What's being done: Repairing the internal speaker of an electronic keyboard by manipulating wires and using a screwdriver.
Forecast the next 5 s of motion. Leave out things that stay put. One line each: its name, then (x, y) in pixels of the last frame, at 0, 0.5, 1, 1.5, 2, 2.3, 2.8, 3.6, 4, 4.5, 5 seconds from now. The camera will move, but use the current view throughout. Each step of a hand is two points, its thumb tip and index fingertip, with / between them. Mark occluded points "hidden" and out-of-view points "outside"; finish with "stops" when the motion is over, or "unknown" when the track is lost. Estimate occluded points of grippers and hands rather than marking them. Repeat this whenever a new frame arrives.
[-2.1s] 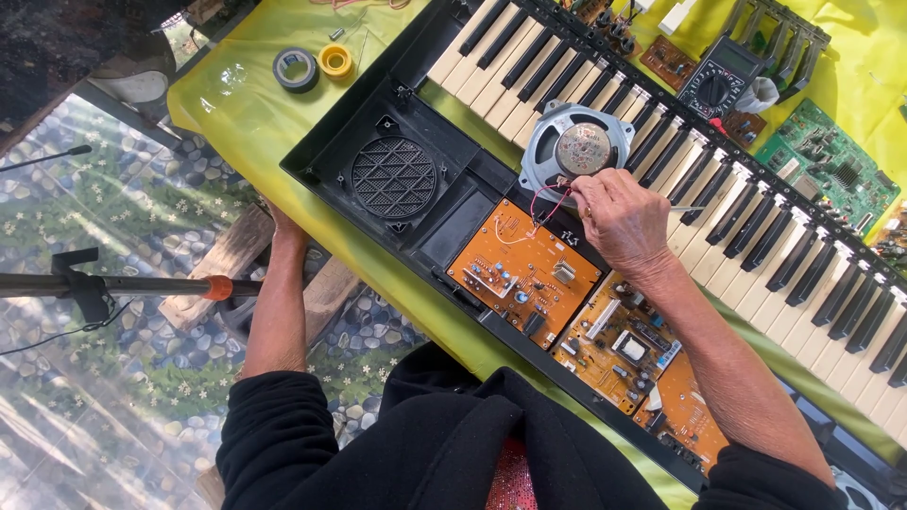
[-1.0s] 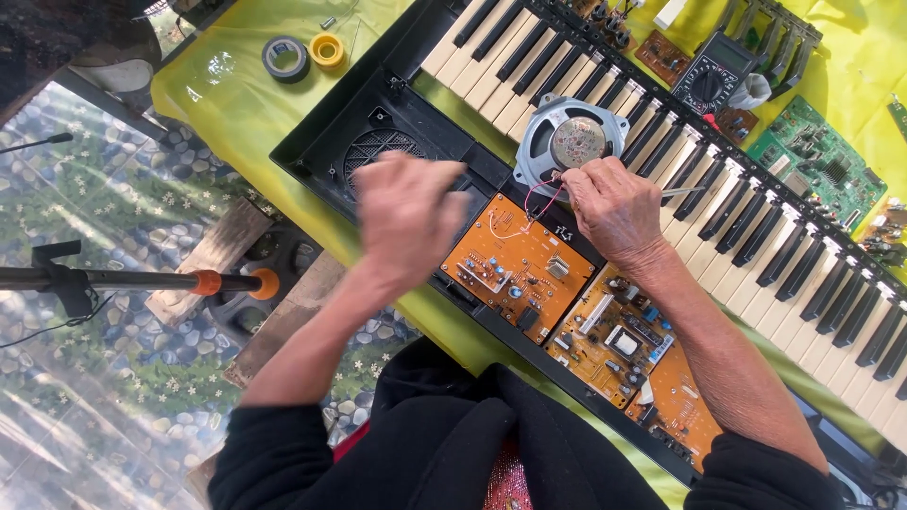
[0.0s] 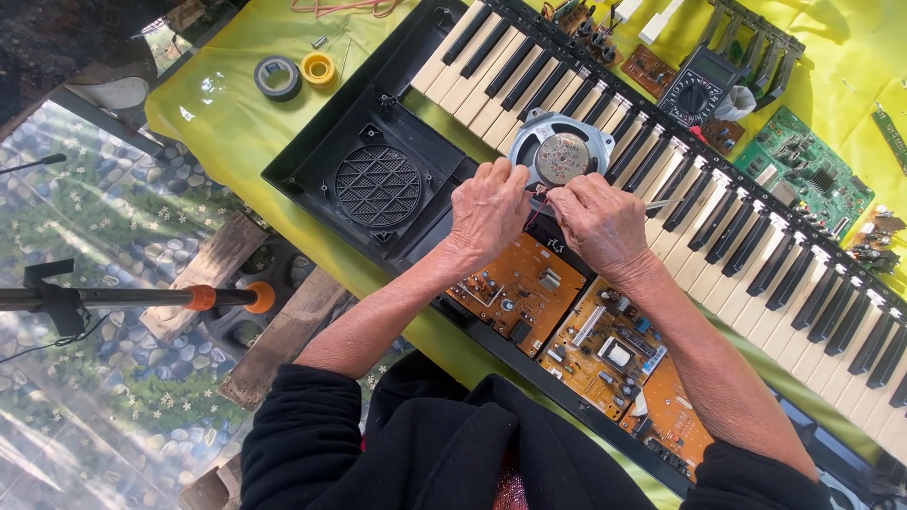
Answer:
clear-handled screwdriver: (649, 205) (651, 203) (651, 204) (650, 209) (644, 212) (646, 213) (658, 216) (595, 216) (575, 219) (651, 217) (649, 216)
short red and white speaker wire: (540, 207) (540, 213) (538, 217) (537, 225) (526, 208) (529, 211) (543, 224) stops
left hand: (522, 199)/(517, 188) (527, 197)/(519, 189) (521, 193)/(516, 185) (520, 211)/(511, 203) (509, 203)/(502, 201) (520, 198)/(510, 201) (543, 210)/(543, 210) (534, 204)/(536, 205) (533, 208)/(528, 210) (528, 196)/(526, 200) (517, 216)/(523, 214)
right hand: (557, 198)/(564, 205) (554, 191)/(565, 200) (551, 197)/(564, 204) (561, 212)/(551, 208) (545, 213)/(557, 214) (544, 211)/(545, 208) (558, 205)/(553, 207) (563, 198)/(565, 205) (565, 204)/(571, 215) (563, 196)/(572, 208) (558, 198)/(572, 209)

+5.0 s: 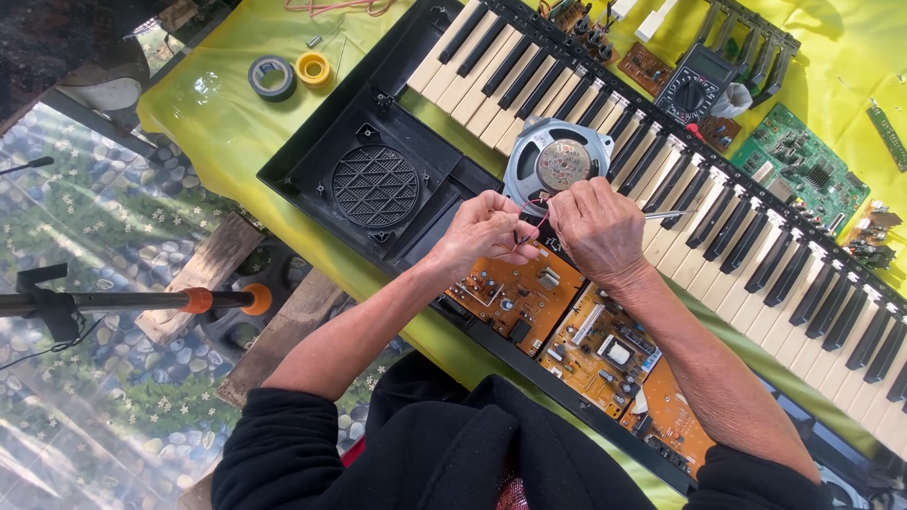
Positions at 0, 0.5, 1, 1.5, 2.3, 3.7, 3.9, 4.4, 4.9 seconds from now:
clear-handled screwdriver: (649, 215) (648, 210) (644, 179) (631, 172) (616, 146) (680, 214) (737, 290) (730, 393) (703, 374)
left hand: (516, 217)/(522, 214) (524, 205)/(531, 202) (529, 201)/(536, 203) (530, 198)/(537, 195) (535, 197)/(538, 194) (534, 207)/(545, 207) (540, 208)/(549, 211) (544, 208)/(553, 206) (540, 207)/(552, 203)
right hand: (557, 198)/(571, 208) (555, 196)/(566, 204) (539, 179)/(552, 192) (532, 174)/(543, 187) (528, 176)/(537, 178) (635, 201)/(659, 201) (692, 267)/(708, 273) (694, 404)/(719, 389) (664, 407)/(676, 383)

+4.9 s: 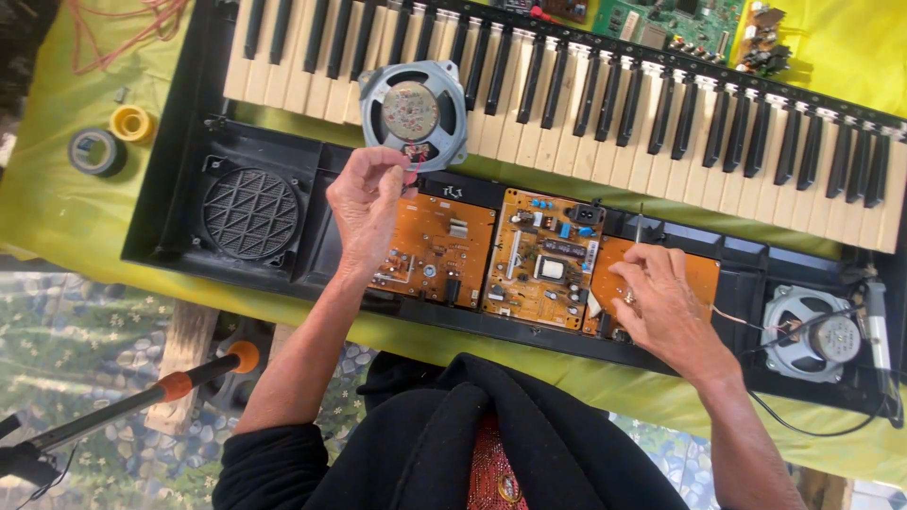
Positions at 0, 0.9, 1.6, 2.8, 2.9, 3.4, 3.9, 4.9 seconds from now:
short red and white speaker wire: (412, 173) (410, 176) (402, 174) (390, 178) (387, 173) (396, 174) (404, 182) (410, 180)
left hand: (397, 168)/(404, 160) (391, 161)/(396, 155) (393, 158)/(398, 159) (381, 150)/(390, 158) (372, 146)/(379, 149) (387, 152)/(388, 152) (388, 161)/(385, 163) (391, 150)/(386, 158)
right hand: (614, 301)/(615, 274) (449, 176)/(432, 159) (433, 171)/(412, 155) (400, 159)/(416, 168) (397, 160)/(417, 167) (399, 157)/(409, 156) (418, 149)/(421, 158) (421, 149)/(424, 160)

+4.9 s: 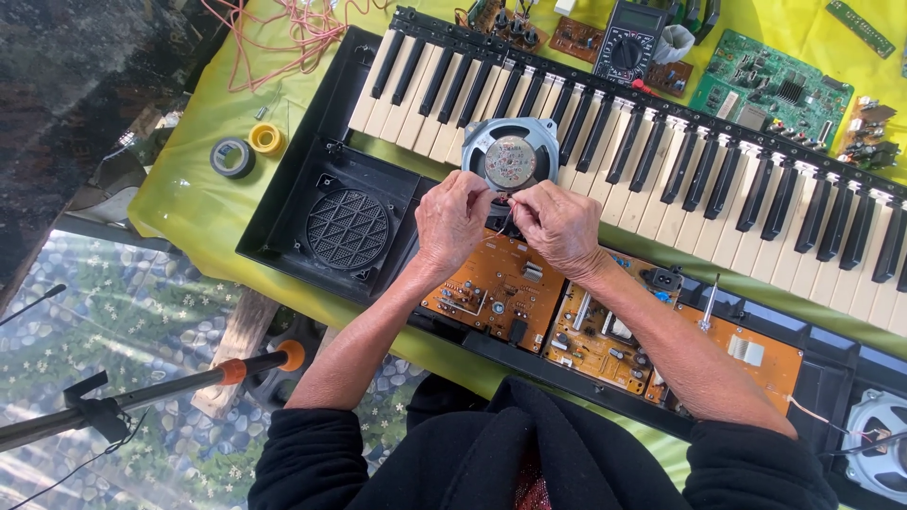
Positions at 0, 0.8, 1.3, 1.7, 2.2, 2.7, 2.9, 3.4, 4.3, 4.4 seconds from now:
short red and white speaker wire: (502, 221) (503, 213) (502, 211) (501, 206) (515, 213) (523, 217) (520, 219) (502, 212) stops
right hand: (517, 195)/(518, 205) (518, 194)/(523, 208) (518, 194)/(520, 205) (517, 193)/(521, 205) (537, 203)/(534, 200) (541, 214)/(537, 209) (526, 203)/(524, 201) (505, 213)/(514, 207) (510, 211)/(514, 206) (521, 207)/(521, 204)

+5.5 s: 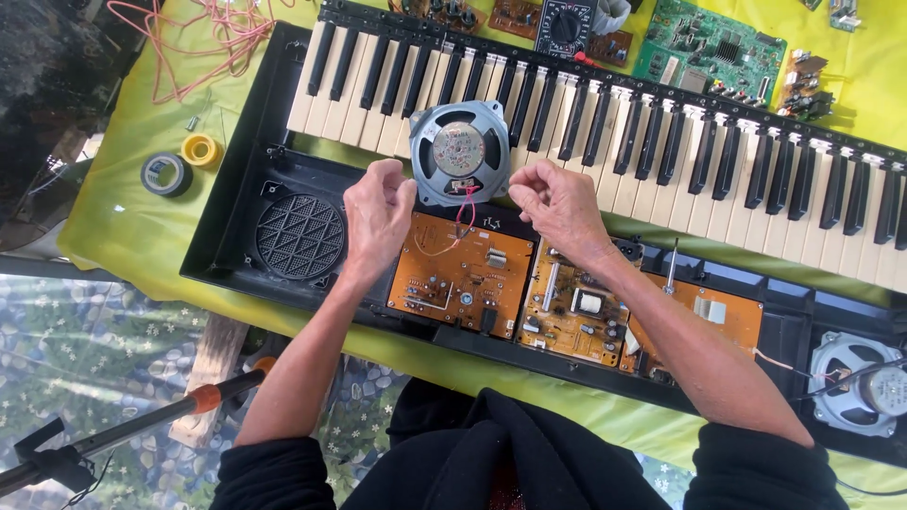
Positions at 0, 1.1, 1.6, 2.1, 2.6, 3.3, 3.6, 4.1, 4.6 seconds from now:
round silver speaker: (459, 152) (549, 208) (549, 214) (549, 214) (574, 207) stops
short red and white speaker wire: (465, 220) (465, 220) (465, 220) (465, 220) (465, 220) (512, 248) (500, 248) (498, 253) (501, 242)
left hand: (409, 182)/(406, 175) (491, 200)/(498, 199) (499, 203)/(496, 200) (488, 199)/(496, 198) (491, 226)/(479, 231) (516, 243)/(517, 253) (500, 248)/(506, 254) (504, 253)/(503, 254) (505, 242)/(507, 244)
right hand: (512, 185)/(514, 183) (609, 194)/(620, 222) (603, 215)/(611, 234) (602, 216)/(608, 232) (629, 210)/(630, 228) (543, 249)/(544, 243) (515, 247)/(521, 238) (517, 245)/(515, 249) (520, 241)/(513, 241)

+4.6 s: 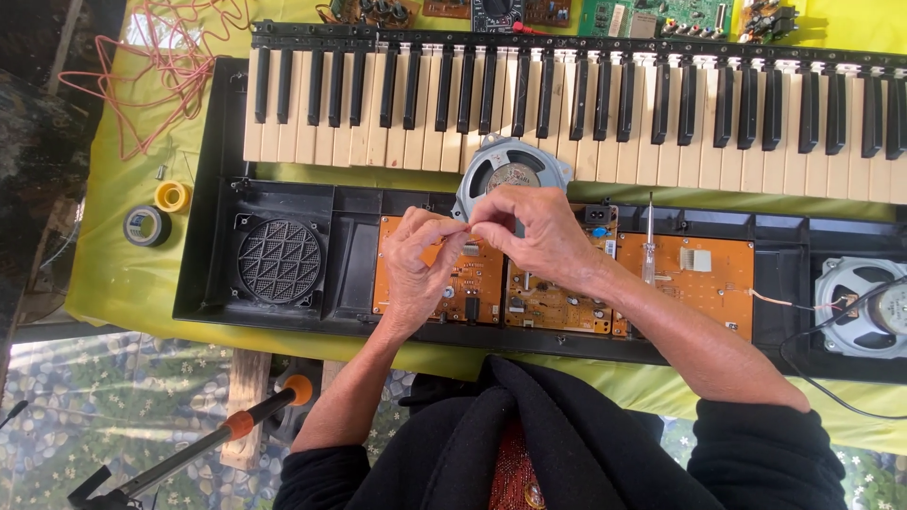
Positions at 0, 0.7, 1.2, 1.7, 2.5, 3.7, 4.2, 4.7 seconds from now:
short red and white speaker wire: (468, 228) (475, 221) (479, 226) (482, 224) (478, 223) (499, 219) (494, 218) (481, 222)
left hand: (465, 229)/(468, 231) (465, 228)/(470, 225) (470, 226)/(470, 235) (480, 223)/(478, 229) (468, 223)/(473, 230) (484, 221)/(487, 225) (489, 217)/(491, 218) (471, 232)/(479, 219)
right hand: (478, 225)/(470, 227) (482, 205)/(498, 204) (488, 214)/(515, 216) (485, 217)/(507, 217) (534, 250)/(536, 241) (591, 258)/(588, 256) (585, 261)/(585, 258) (573, 264)/(572, 263)

